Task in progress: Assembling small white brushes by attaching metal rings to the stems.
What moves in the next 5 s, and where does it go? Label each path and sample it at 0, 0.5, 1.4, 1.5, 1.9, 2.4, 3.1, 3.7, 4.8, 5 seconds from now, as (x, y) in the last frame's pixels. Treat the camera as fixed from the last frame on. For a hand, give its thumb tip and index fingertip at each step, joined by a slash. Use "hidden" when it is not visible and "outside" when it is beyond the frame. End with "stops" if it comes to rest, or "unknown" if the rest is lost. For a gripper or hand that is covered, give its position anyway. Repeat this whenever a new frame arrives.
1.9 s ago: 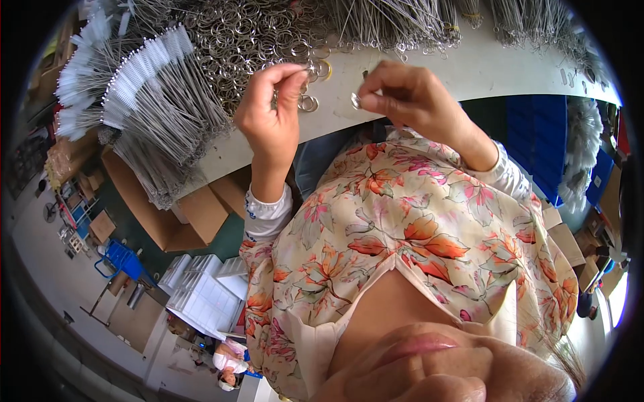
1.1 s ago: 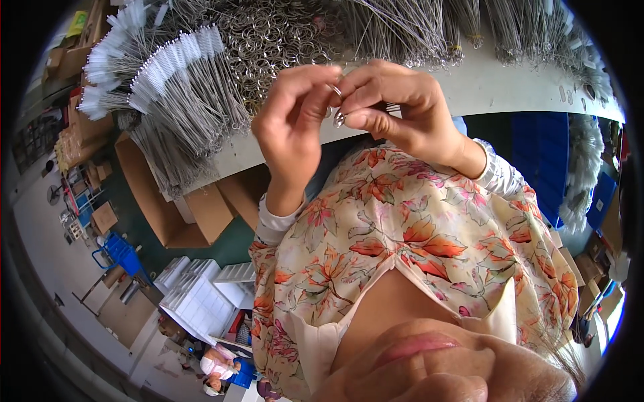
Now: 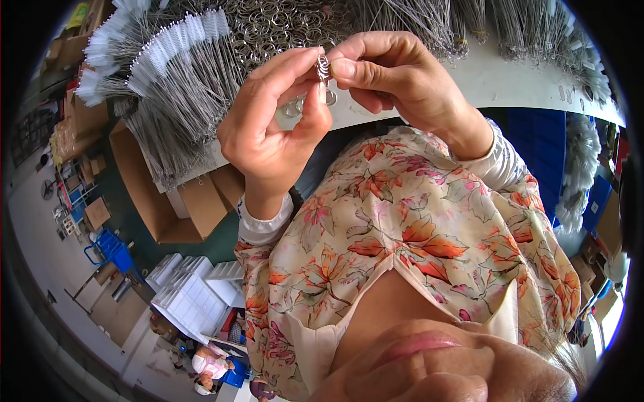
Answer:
metal ring: (321, 70) (297, 79) (317, 89) (316, 89) (323, 88) (322, 89) (325, 92) (329, 90) hidden hidden
bunch of white wire-stem brushes: (326, 68) (329, 76) (324, 91) (324, 91) (330, 88) (331, 86) (338, 87) (334, 91) (433, 81) (433, 69)
left hand: (315, 80)/(303, 51) (290, 83)/(285, 53) (319, 96)/(313, 64) (316, 95)/(308, 66) (322, 93)/(315, 65) (324, 99)/(317, 69) (325, 101)/(322, 69) (327, 89)/(331, 64) (303, 90)/(294, 61) (146, 119)/(146, 116)
right hand: (337, 66)/(328, 78) (341, 75)/(336, 80) (339, 93)/(334, 96) (339, 91)/(333, 94) (349, 86)/(342, 93) (351, 88)/(344, 95) (356, 89)/(350, 94) (354, 86)/(345, 91) (357, 82)/(355, 79) (376, 86)/(367, 83)

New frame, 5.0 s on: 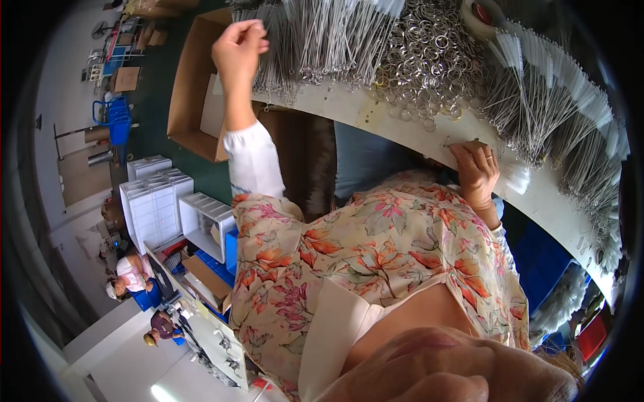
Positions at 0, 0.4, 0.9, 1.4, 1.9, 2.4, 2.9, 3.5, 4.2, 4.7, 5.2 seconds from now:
bunch of white wire-stem brushes: (500, 169) (499, 169) (472, 152) (472, 152) (472, 152) (472, 152) (472, 152) (472, 152) (472, 152) (472, 152) (484, 152)
small bunch of thin white brushes: hidden hidden outside outside (217, 2) outside (255, 11) (270, 31) (455, 157) (463, 134) (541, 204)
few slim white brushes: hidden hidden hidden hidden hidden hidden hidden hidden (513, 98) (463, 134) (541, 204)
left hand: (265, 29)/(265, 27) (264, 39)/(254, 42) (310, 15)/(301, 15) (299, 13)/(295, 14) (233, 14)/(236, 1) (270, 16)/(280, 10) (263, 30)/(274, 23) (275, 45)/(293, 37) (496, 128)/(498, 123) (474, 202)/(507, 90) (444, 131)/(436, 124)
right hand: (460, 153)/(457, 146) (459, 151)/(461, 142) (495, 127)/(503, 124) (524, 87)/(527, 85) (612, 222)/(613, 215) (603, 214)/(599, 220) unknown

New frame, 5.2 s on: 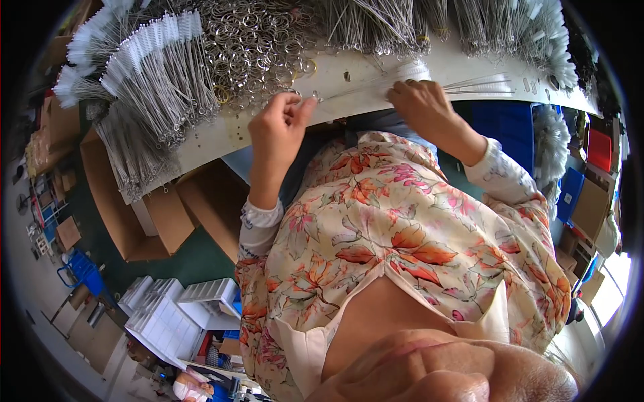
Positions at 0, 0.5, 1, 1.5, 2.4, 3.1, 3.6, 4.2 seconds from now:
metal ring: (315, 97) (305, 90) (305, 68) (307, 55) (273, 102) hidden hidden hidden
bunch of white wire-stem brushes: (374, 82) (406, 90) (328, 87) (326, 106) (290, 105) (239, 228) hidden hidden
small bunch of thin white brushes: (458, 87) (318, 93) (318, 56) (313, 62) (290, 129) (232, 238) hidden hidden
few slim white brushes: (458, 87) (318, 93) (318, 56) (313, 62) (290, 129) (232, 238) hidden hidden
left hand: (309, 99)/(300, 98) (290, 89)/(298, 76) (298, 80)/(289, 48) (289, 51)/(293, 24) (257, 94)/(266, 84) (227, 193)/(232, 194) (189, 219)/(191, 221) (122, 18)/(116, 23)
right hand: (394, 99)/(393, 95) (328, 94)/(319, 86) (336, 57)/(321, 69) (323, 63)/(318, 57) (296, 106)/(286, 102) (309, 122)/(306, 118) (315, 126)/(313, 124) outside

